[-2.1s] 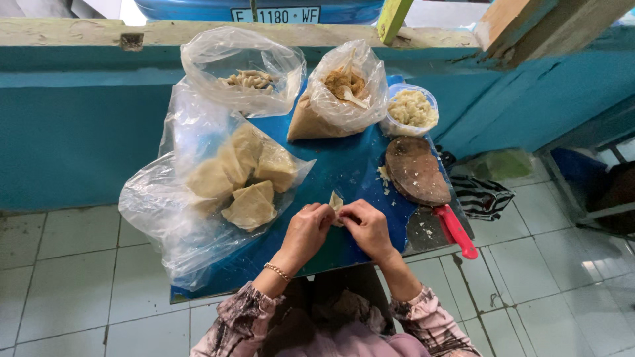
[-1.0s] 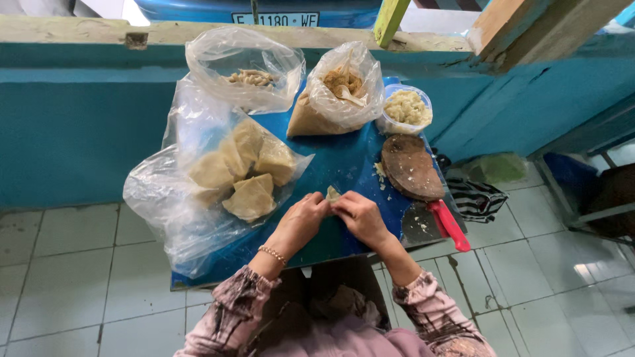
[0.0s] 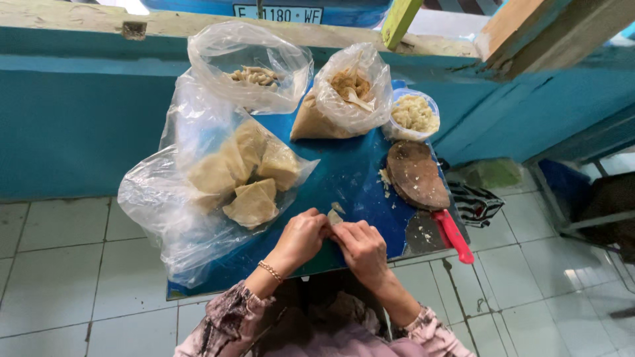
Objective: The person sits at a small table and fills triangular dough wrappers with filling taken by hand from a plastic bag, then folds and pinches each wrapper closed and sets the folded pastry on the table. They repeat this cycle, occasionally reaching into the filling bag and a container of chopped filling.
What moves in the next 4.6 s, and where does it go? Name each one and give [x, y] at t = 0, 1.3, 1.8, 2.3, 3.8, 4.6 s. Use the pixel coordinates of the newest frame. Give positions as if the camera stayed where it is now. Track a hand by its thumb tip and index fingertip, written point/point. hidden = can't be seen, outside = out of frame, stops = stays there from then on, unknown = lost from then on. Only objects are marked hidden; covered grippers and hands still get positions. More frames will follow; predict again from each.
triangular dough wrapper: hidden hidden hidden hidden [252, 203] [309, 219]
triangular dough wrapper: hidden hidden hidden hidden [250, 201] [311, 217]
left hand: [324, 229]/[325, 228] [326, 232]/[332, 225] [327, 230]/[330, 225] [327, 226]/[333, 223] [241, 217]/[241, 216] [303, 234]/[308, 225]
right hand: [334, 237]/[334, 228] [347, 230]/[349, 225] [343, 232]/[347, 220] [339, 221]/[342, 219] [251, 198]/[245, 191] [317, 237]/[318, 225]

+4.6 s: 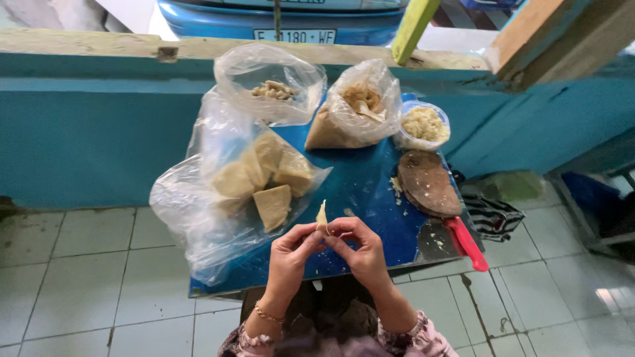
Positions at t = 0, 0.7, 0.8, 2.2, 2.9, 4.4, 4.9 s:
triangular dough wrapper: [321, 220] [312, 237] [307, 228] [356, 208] [361, 230] [352, 231] [352, 231]
triangular dough wrapper: [323, 218] [359, 224] [360, 217] hidden [346, 211] stops
left hand: [316, 235]/[321, 227] [298, 236]/[299, 231] [299, 231]/[301, 226] [344, 209]/[347, 203] [351, 243]/[351, 224] [338, 240]/[341, 222] [337, 242]/[340, 224]
right hand: [329, 238]/[331, 226] [376, 218]/[371, 212] [372, 212]/[369, 205] [370, 206]/[370, 201] [390, 218]/[380, 206] [368, 191]/[338, 178] [348, 222]/[336, 196]

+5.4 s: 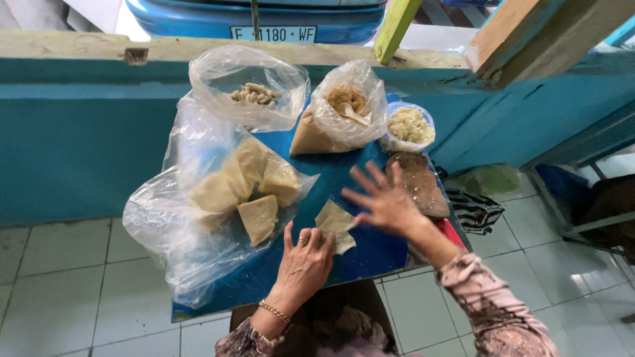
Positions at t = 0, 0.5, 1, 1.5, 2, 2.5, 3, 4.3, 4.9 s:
small plastic spoon: [355, 116] [355, 116] [342, 111] [368, 111] [368, 121] [356, 235] [354, 234] [356, 111] [356, 111]
left hand: [328, 253]/[330, 234] [335, 256]/[330, 235] [324, 253]/[331, 236] [339, 255]/[328, 236] [322, 253]/[321, 241] [326, 251]/[337, 234] [315, 246]/[314, 240] [322, 241]/[316, 242] [334, 245]/[335, 240]
right hand: [356, 222]/[347, 192] [385, 151]/[390, 141] [344, 105]/[345, 106] [378, 107]/[378, 110] [384, 123]/[380, 123] [374, 237]/[369, 231] [378, 246]/[368, 234] [351, 240]/[362, 232] [347, 242]/[348, 234]

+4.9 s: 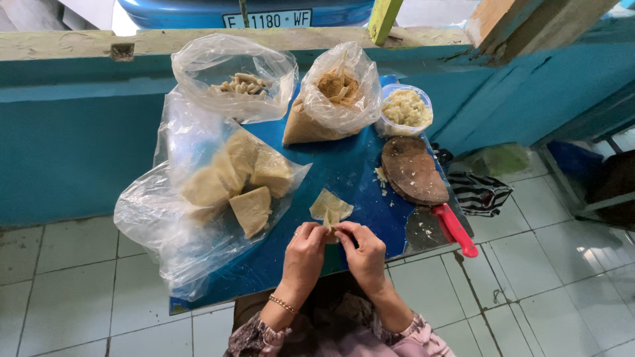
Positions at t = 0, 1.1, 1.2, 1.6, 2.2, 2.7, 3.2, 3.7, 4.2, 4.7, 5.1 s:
small plastic spoon: [346, 98] [346, 98] [346, 98] [346, 98] [346, 98] [346, 98] [346, 98] [346, 98] [346, 98] [340, 93] [336, 90]
triangular dough wrapper: [331, 229] [331, 232] [331, 232] [332, 233] [328, 232] [327, 236] [327, 235] [325, 231] [318, 223] hidden hidden
left hand: [326, 235]/[327, 230] [328, 247]/[327, 243] [330, 248]/[329, 245] [319, 253]/[326, 246] [328, 241]/[321, 240] [325, 246]/[322, 246] [321, 244]/[323, 242] [324, 236]/[322, 234] [319, 222]/[317, 218] [322, 241]/[319, 218] [323, 239]/[320, 218]
right hand: [340, 232]/[340, 223] [337, 256]/[333, 239] [337, 255]/[332, 238] [337, 257]/[333, 243] [332, 250]/[333, 241] [333, 244]/[336, 242] [336, 237]/[336, 232] [336, 235]/[327, 225] [322, 227]/[321, 210] [314, 69]/[323, 67] [339, 94]/[341, 95]

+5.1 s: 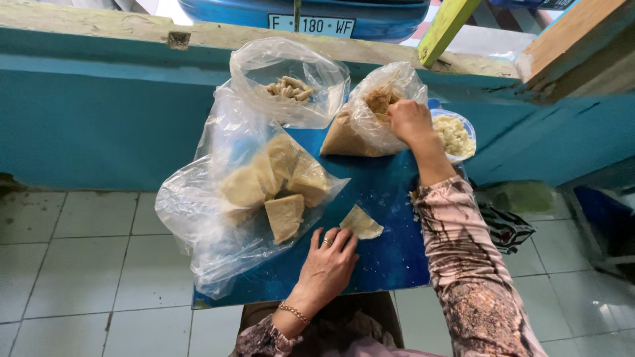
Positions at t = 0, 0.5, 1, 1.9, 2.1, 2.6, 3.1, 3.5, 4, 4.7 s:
small plastic spoon: [387, 109] [404, 113] [382, 213] [390, 196] [404, 123] [393, 118] stops
left hand: [355, 259]/[355, 237] [357, 259]/[357, 241] [354, 237]/[356, 227] [348, 238]/[345, 233] [349, 235]/[339, 224] [350, 228]/[345, 226] [360, 235]/[358, 231] [350, 234]/[354, 232] [354, 238]/[348, 234] [354, 230]/[352, 229]
right hand: [387, 113]/[389, 114] [410, 107]/[409, 108] [394, 212]/[393, 209] [406, 197]/[403, 194] [420, 125]/[420, 126] [381, 229]/[388, 223] [373, 231]/[376, 224] [367, 240]/[364, 228] [363, 241]/[364, 236] [368, 244]/[369, 239]

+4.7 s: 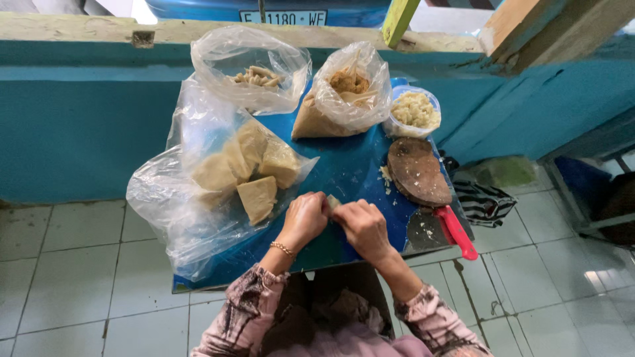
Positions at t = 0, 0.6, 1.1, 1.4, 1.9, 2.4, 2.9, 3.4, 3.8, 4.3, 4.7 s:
triangular dough wrapper: [331, 204] [336, 205] [336, 204] [324, 195] [255, 67] hidden hidden hidden hidden hidden hidden
triangular dough wrapper: hidden hidden hidden hidden hidden [243, 200] [256, 191] [310, 197] [340, 233] [329, 223] [325, 222]
left hand: [325, 205]/[323, 205] [330, 217]/[329, 217] [330, 211]/[331, 210] [312, 205]/[314, 198] [248, 230]/[244, 219] [238, 227]/[238, 219] [255, 230]/[250, 211] [295, 215]/[292, 199] [333, 224]/[338, 206] [316, 227]/[315, 202] [311, 228]/[310, 216]
right hand: [337, 215]/[337, 210] [341, 220]/[340, 214] [346, 215]/[342, 200] [327, 211]/[330, 187] [262, 81]/[255, 68] [259, 213]/[248, 205] [268, 181]/[264, 180] [331, 193]/[322, 185] [356, 226]/[358, 224] [358, 89]/[363, 82] [365, 82]/[367, 82]

